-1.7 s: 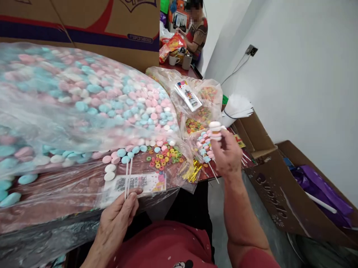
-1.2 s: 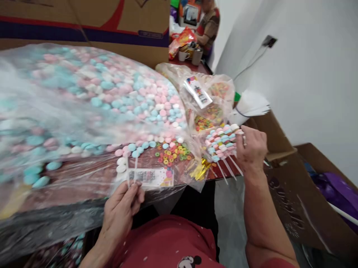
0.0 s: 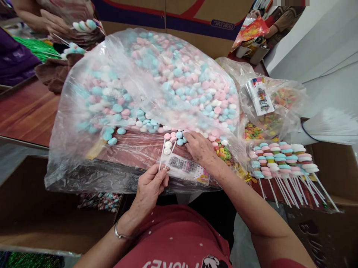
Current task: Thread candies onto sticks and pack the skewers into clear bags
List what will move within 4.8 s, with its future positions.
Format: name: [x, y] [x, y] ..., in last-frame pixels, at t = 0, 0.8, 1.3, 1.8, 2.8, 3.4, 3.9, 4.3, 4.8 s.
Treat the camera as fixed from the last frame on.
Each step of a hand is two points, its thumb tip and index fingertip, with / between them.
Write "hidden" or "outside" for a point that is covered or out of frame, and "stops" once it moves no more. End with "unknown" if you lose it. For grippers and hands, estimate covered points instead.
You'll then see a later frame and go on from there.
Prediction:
white stick for blue-pink-blue skewer: [171, 155] [166, 156] [168, 156] [176, 162] [176, 163] [178, 162] [176, 159] [177, 158] [184, 163]
white plastic stick: [162, 155] [157, 153] [159, 155] [173, 157] [173, 160] [175, 160] [169, 158] [170, 158] [180, 160]
first pair of blue marshmallows: hidden hidden [182, 141] [187, 148] [184, 154] [175, 165] [174, 162] [175, 161] [181, 165]
left hand: [167, 168]/[169, 172] [162, 168]/[164, 172] [163, 169]/[165, 176] [168, 173]/[166, 184] [169, 175]/[172, 179] [174, 175]/[175, 180] [170, 171]/[170, 180] [171, 171]/[171, 182] [175, 175]/[178, 180]
right hand: [187, 142]/[183, 137] [180, 146]/[177, 148] [178, 149]/[175, 151] [187, 147]/[190, 144] [187, 157]/[180, 150] [179, 168]/[168, 161] [202, 151]/[199, 152] [197, 150]/[195, 151] [197, 150]/[198, 149]

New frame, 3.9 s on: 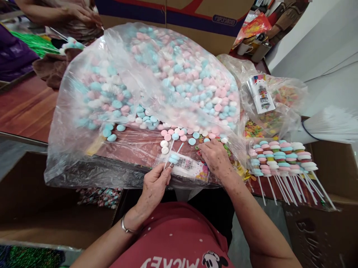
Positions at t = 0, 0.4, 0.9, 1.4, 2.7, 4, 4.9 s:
white stick for blue-pink-blue skewer: [176, 156] [177, 156] [184, 160] [184, 161] [173, 158] [162, 147] [162, 147]
white plastic stick: [169, 155] [170, 155] [180, 157] [182, 158] [164, 158] [154, 144] [153, 147]
first pair of blue marshmallows: [174, 159] [175, 159] [181, 162] [182, 164] [170, 162] [160, 149] [160, 149]
green gummy ring: hidden hidden [196, 147] [193, 151] [174, 155] [163, 143] hidden
left hand: [170, 168]/[170, 177] [171, 168]/[170, 178] [175, 172]/[177, 177] [176, 173]/[179, 177] [167, 170]/[169, 177] [157, 157]/[160, 160] [159, 157]/[157, 170]
right hand: [202, 149]/[199, 150] [197, 147]/[195, 148] [197, 148]/[198, 147] [195, 152]/[193, 149] [186, 142]/[182, 143] [185, 141]/[183, 142] [191, 142]/[186, 139]

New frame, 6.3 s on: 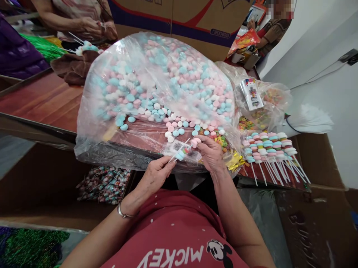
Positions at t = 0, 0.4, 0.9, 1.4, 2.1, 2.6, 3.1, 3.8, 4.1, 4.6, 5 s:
white stick for blue-pink-blue skewer: [182, 153] [181, 155] [181, 156] [182, 157] [184, 157] [184, 157] [185, 157] [179, 158] [178, 151] [177, 152] [174, 150]
white plastic stick: [180, 150] [178, 153] [179, 154] [181, 154] [182, 153] [182, 153] [182, 155] [177, 153] [172, 149] [172, 149] [168, 148]
first pair of blue marshmallows: [181, 156] [179, 157] [180, 158] [181, 158] [183, 158] [182, 159] [184, 159] [178, 160] [176, 154] [175, 155] [172, 154]
green gummy ring: [184, 152] [183, 153] hidden hidden [186, 155] [186, 155] [187, 154] [181, 151] [179, 150] [178, 151] [174, 149]
pair of pink marshmallows: [195, 142] [192, 147] [191, 147] [190, 151] [197, 147] [193, 148] [191, 148] [182, 153] [181, 145] [181, 146] [177, 145]
left hand: [175, 162]/[174, 169] [174, 163]/[175, 168] [174, 164]/[176, 169] [176, 164]/[180, 169] [178, 165]/[181, 168] [177, 165]/[180, 169] [180, 166]/[182, 169] [177, 165]/[177, 169] [173, 161]/[173, 168] [172, 162]/[173, 166] [171, 161]/[170, 169]
right hand: [196, 143]/[196, 137] [192, 147]/[191, 141] [191, 149]/[189, 141] [192, 152]/[190, 147] [201, 144]/[198, 140] [198, 150]/[192, 142] [196, 152]/[189, 145] [187, 157]/[179, 149] [206, 146]/[204, 138] [205, 145]/[204, 147] [204, 145]/[202, 146]

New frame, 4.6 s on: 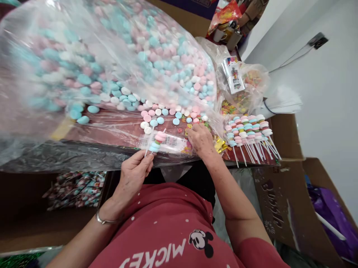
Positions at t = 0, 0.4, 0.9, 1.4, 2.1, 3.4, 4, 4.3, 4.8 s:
white stick for blue-pink-blue skewer: [157, 144] [152, 142] [155, 142] [163, 145] [163, 150] [147, 139] [150, 139] [153, 141] [158, 143]
white plastic stick: [150, 141] [145, 140] [149, 139] [158, 142] [161, 146] [139, 139] [141, 139] [146, 141] [152, 139]
first pair of blue marshmallows: [154, 147] [150, 146] [153, 147] [159, 149] [161, 153] [145, 144] [147, 144] [150, 146] [155, 147]
green gummy ring: [157, 142] [153, 141] [156, 141] [164, 144] [164, 149] [147, 139] [150, 139] [153, 141] [158, 143]
pair of pink marshmallows: [161, 137] [155, 135] [159, 136] [168, 139] [167, 147] [150, 133] [153, 134] [156, 136] [162, 138]
red and yellow gummy ring: hidden hidden hidden [176, 133] [170, 143] [153, 126] [156, 127] [160, 129] [165, 131]
second pair of blue marshmallows: hidden hidden hidden hidden hidden [175, 122] [183, 127] [180, 130] [178, 130]
left hand: [152, 155]/[154, 159] [150, 154]/[150, 163] [152, 155]/[151, 164] [155, 157]/[155, 165] [157, 159]/[159, 163] [142, 152]/[142, 162] [145, 153]/[144, 163] [148, 153]/[146, 166] [153, 155]/[150, 165]
right hand: [188, 133]/[187, 135] [187, 133]/[185, 135] [180, 129]/[178, 131] [175, 131]/[176, 129] [169, 145]/[168, 142] [179, 118]/[174, 118] [187, 126]/[183, 123] [181, 130]/[178, 131] [179, 130]/[175, 130]

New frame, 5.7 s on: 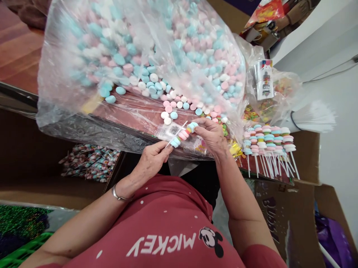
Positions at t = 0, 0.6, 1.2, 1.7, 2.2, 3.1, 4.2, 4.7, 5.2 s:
white stick for blue-pink-blue skewer: [181, 137] [179, 137] [191, 130] [196, 132] [253, 133] [262, 144] [251, 144] stops
white plastic stick: [176, 136] [175, 133] [183, 126] [186, 134] [187, 141] [188, 142] hidden hidden hidden
first pair of blue marshmallows: [175, 142] [173, 141] [183, 137] [189, 140] hidden hidden [253, 150] stops
green gummy ring: [179, 138] [177, 138] [188, 133] [194, 135] hidden hidden hidden hidden hidden
pair of pink marshmallows: [183, 135] [181, 135] [192, 129] [197, 131] [251, 133] hidden [250, 142] stops
second pair of blue marshmallows: [192, 127] [187, 131] [199, 121] [205, 122] [265, 122] hidden [248, 135] stops
left hand: [172, 148]/[167, 159] [170, 147]/[168, 155] [184, 143]/[177, 156] [185, 150]/[181, 160] [189, 157]/[187, 156] [186, 156]/[185, 159] unknown
right hand: [193, 128]/[193, 123] [189, 134]/[183, 127] [195, 130]/[200, 110] [195, 134]/[197, 122] [248, 139]/[248, 128] [251, 147]/[255, 139] [230, 164]/[237, 155] [231, 165]/[236, 156] [243, 174]/[251, 166]

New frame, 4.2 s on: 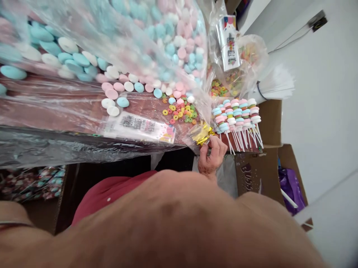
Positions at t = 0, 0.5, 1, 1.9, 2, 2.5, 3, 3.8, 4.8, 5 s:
white plastic stick: hidden hidden hidden [148, 142] [143, 144] [135, 131] [136, 128] [132, 126] [139, 130] [137, 130]
white marshmallow: [113, 111] [113, 111] [113, 111] [113, 111] [113, 111] [144, 104] [151, 110] [153, 108] [162, 95] [158, 99]
right hand: [202, 145]/[207, 134] [203, 146]/[206, 136] [215, 153]/[220, 143] [156, 128]/[147, 122] [131, 117]/[119, 107] [145, 102]/[135, 101] [173, 99]/[166, 98] [153, 108]/[147, 105] [163, 97]/[160, 94] [159, 99]/[157, 98]

